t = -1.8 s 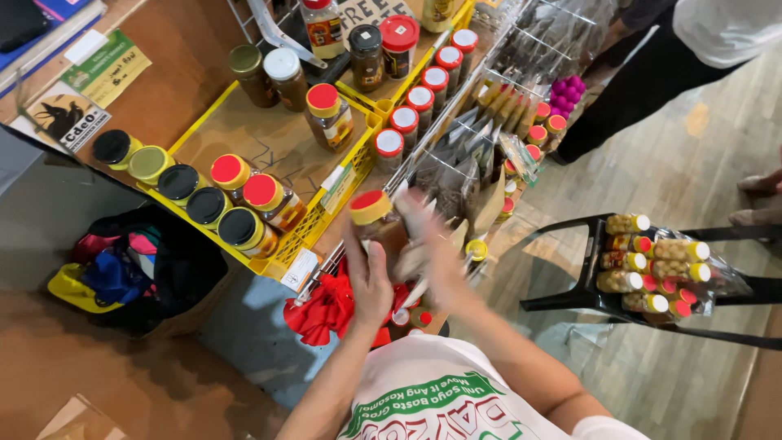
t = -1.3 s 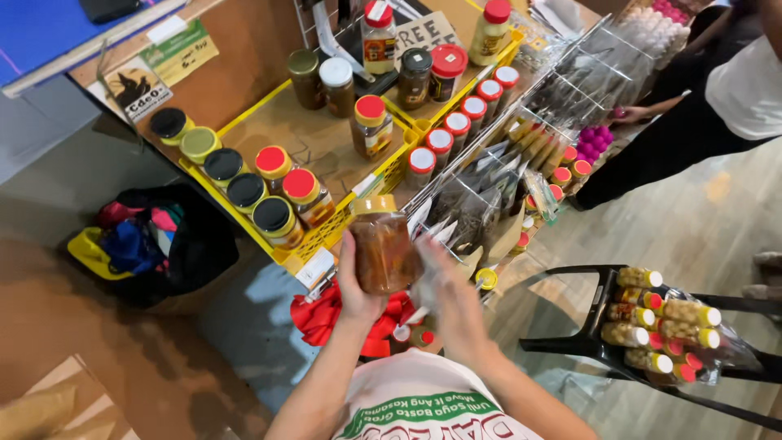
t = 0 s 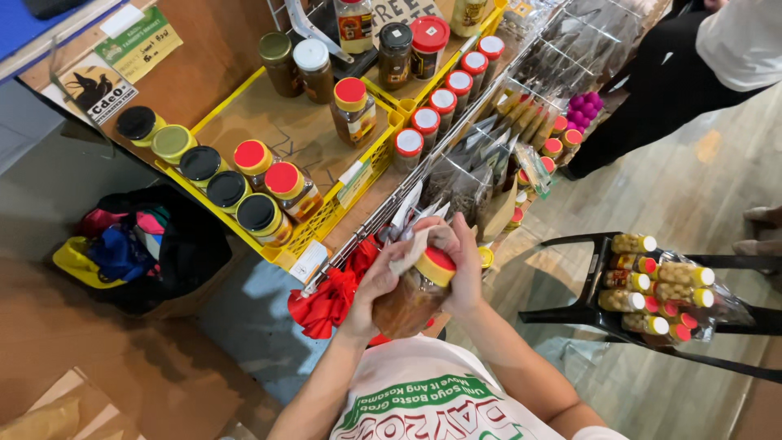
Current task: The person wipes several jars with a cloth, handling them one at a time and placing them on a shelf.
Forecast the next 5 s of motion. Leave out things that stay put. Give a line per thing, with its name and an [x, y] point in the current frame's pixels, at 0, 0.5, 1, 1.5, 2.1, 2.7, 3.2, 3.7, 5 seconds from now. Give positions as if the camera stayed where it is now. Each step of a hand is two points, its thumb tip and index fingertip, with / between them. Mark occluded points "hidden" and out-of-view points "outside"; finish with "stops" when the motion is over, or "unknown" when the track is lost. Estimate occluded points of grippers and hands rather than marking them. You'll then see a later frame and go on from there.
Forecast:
jar with red-topped yellow lid and yellow label: [414, 295] [419, 302] [430, 286] [434, 288] [436, 305] [424, 300] [409, 281] [375, 268] [399, 297]
off-white wiping cloth: [413, 246] [420, 265] [427, 249] [420, 254] [418, 276] [406, 275] [400, 244] [440, 219] [428, 240]
left hand: [398, 280]/[415, 245] [407, 305]/[412, 241] [433, 352]/[405, 256] [445, 330]/[433, 290] [437, 350]/[438, 288] [429, 351]/[443, 303] [435, 323]/[416, 280] [406, 299]/[380, 262] [407, 313]/[422, 293]
right hand: [462, 224]/[411, 234] [424, 327]/[416, 232] [434, 296]/[426, 220] [434, 283]/[412, 252] [432, 321]/[423, 287] [413, 314]/[407, 278] [402, 283]/[405, 252] [461, 218]/[462, 205] [423, 252]/[422, 253]

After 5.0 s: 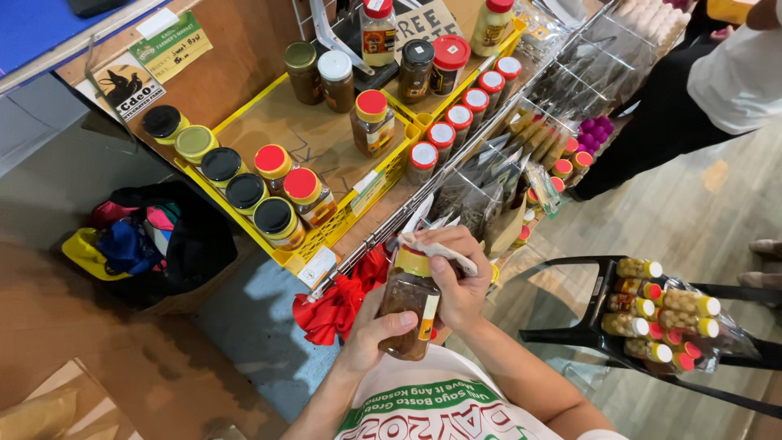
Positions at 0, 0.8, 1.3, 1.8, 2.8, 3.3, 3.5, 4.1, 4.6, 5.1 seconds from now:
jar with red-topped yellow lid and yellow label: [409, 306] [409, 303] [415, 303] [421, 306] [395, 310] [385, 301] [378, 295] [380, 280] [380, 272] [402, 272]
off-white wiping cloth: [442, 251] [429, 247] [439, 244] [453, 250] [461, 267] [445, 278] [439, 283] [428, 284] [423, 298] [428, 306]
left hand: [417, 322]/[431, 303] [415, 323]/[436, 314] [424, 318]/[443, 318] [431, 325]/[445, 300] [355, 319]/[430, 324] [341, 311]/[420, 314] [337, 309]/[413, 298] [383, 311]/[391, 261] [411, 309]/[384, 245] [420, 326]/[384, 231]
right hand: [437, 263]/[436, 264] [433, 256]/[416, 251] [436, 253]/[428, 251] [452, 260]/[440, 261] [467, 246]/[466, 257] [450, 257]/[447, 259] [443, 267]/[436, 261] [404, 320]/[426, 247] [416, 279]/[403, 275] [434, 284]/[411, 269]

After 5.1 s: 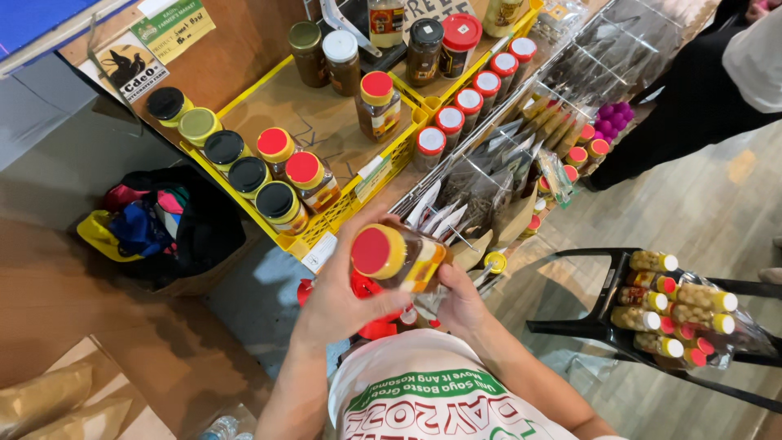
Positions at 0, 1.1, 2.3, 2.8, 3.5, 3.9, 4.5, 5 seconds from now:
jar with red-topped yellow lid and yellow label: [403, 258] [248, 108] [254, 128] stops
off-white wiping cloth: [430, 293] [420, 277] [415, 287] [407, 289] [415, 286] [412, 282] [406, 274] [447, 267]
left hand: [418, 311]/[384, 215] [273, 110]/[240, 92] [273, 112]/[246, 105] [335, 198]/[316, 160] [326, 200]/[312, 160] [314, 208]/[288, 150] [386, 154]/[360, 97] [405, 130]/[369, 122]
right hand: [437, 271]/[414, 256] [416, 275]/[409, 259] [410, 281]/[405, 268] [402, 285]/[395, 270] [410, 281]/[404, 266] [408, 280]/[401, 265] [417, 273]/[399, 268] [457, 254]/[448, 251]

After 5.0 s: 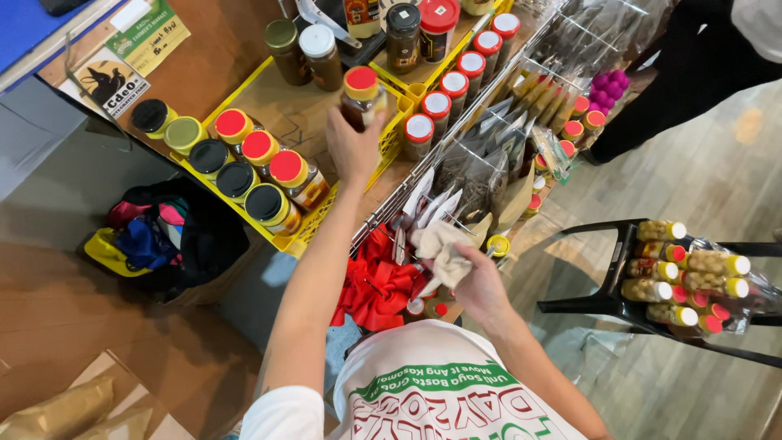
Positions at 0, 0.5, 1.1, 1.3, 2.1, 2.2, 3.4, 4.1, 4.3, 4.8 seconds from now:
jar with red-topped yellow lid and yellow label: [363, 101] [428, 243] [412, 281] [407, 271] [413, 276] [417, 274] [395, 237] [392, 240] [394, 233] [425, 266]
off-white wiping cloth: [442, 254] [463, 218] [403, 229] [407, 212] [411, 223] [422, 229] [413, 254] [427, 217] [416, 214] [402, 238]
left hand: [389, 121]/[353, 116] [434, 267]/[419, 234] [408, 277]/[423, 246] [407, 274]/[418, 242] [417, 267]/[420, 264] [414, 268]/[413, 263] [405, 255]/[379, 233] [373, 238]/[374, 222] [396, 248]/[382, 231] [417, 260]/[418, 228]
right hand: [450, 241]/[442, 238] [476, 215]/[465, 212] [432, 255]/[407, 238] [428, 244]/[414, 228] [427, 252]/[410, 230] [435, 245]/[419, 223] [374, 295]/[418, 216] [448, 232]/[450, 213] [409, 238]/[420, 198] [445, 224]/[402, 249]

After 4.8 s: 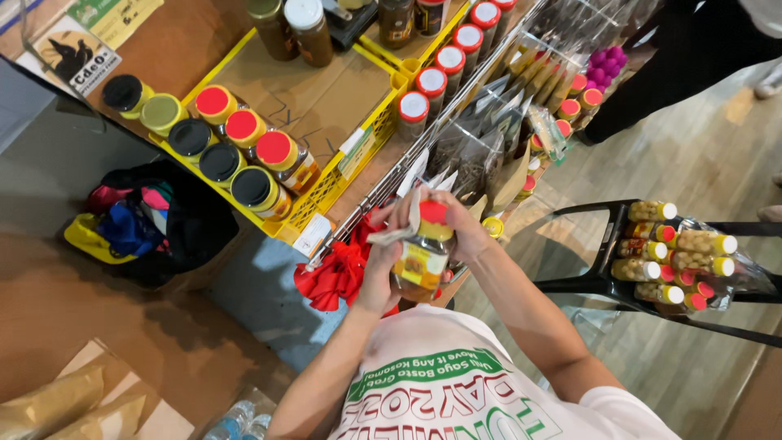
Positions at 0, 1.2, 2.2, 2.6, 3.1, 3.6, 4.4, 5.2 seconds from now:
jar with red-topped yellow lid and yellow label: [424, 253] [373, 209] [395, 201] [405, 208] [450, 205] [442, 212] [458, 210] [454, 224]
off-white wiping cloth: [400, 224] [456, 186] [435, 198] [441, 203] [389, 205] [423, 184] [433, 260] [428, 265]
left hand: [416, 247]/[416, 213] [365, 214]/[359, 204] [362, 204]/[378, 186] [377, 205]/[393, 194] [389, 223]/[380, 199] [435, 220]/[414, 176] [406, 230]/[427, 210] [399, 219]/[422, 193]
right hand: [445, 210]/[401, 236] [464, 204]/[471, 182] [435, 209]/[421, 215] [450, 203]/[453, 176] [476, 190]/[438, 180] [456, 225]/[453, 212] [483, 215]/[487, 177] [497, 221]/[448, 203]

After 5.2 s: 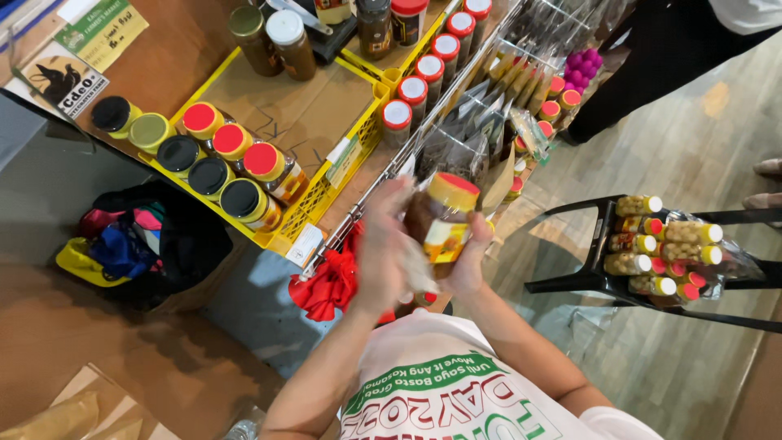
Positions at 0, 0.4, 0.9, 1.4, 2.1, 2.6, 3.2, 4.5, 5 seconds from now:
jar with red-topped yellow lid and yellow label: [440, 224] [448, 221] [423, 214] [453, 238] [399, 228] [408, 205] [425, 232] [353, 208] [135, 39]
off-white wiping cloth: [414, 263] [432, 263] [408, 256] [421, 271] [385, 264] [388, 250] [347, 232] [362, 281] [339, 302]
left hand: [384, 219]/[405, 193] [411, 214]/[435, 187] [372, 225]/[403, 214] [406, 221]/[440, 215] [363, 217]/[399, 242] [352, 200]/[389, 197] [303, 218]/[350, 198] [370, 247]/[389, 264] [323, 272]/[345, 288]
right hand: [482, 218]/[434, 204] [475, 229]/[467, 196] [441, 242]/[447, 180] [456, 279]/[448, 204] [385, 252]/[414, 195] [441, 199]/[414, 170] [479, 205]/[411, 195] [363, 246]/[357, 171] [119, 75]/[109, 2]

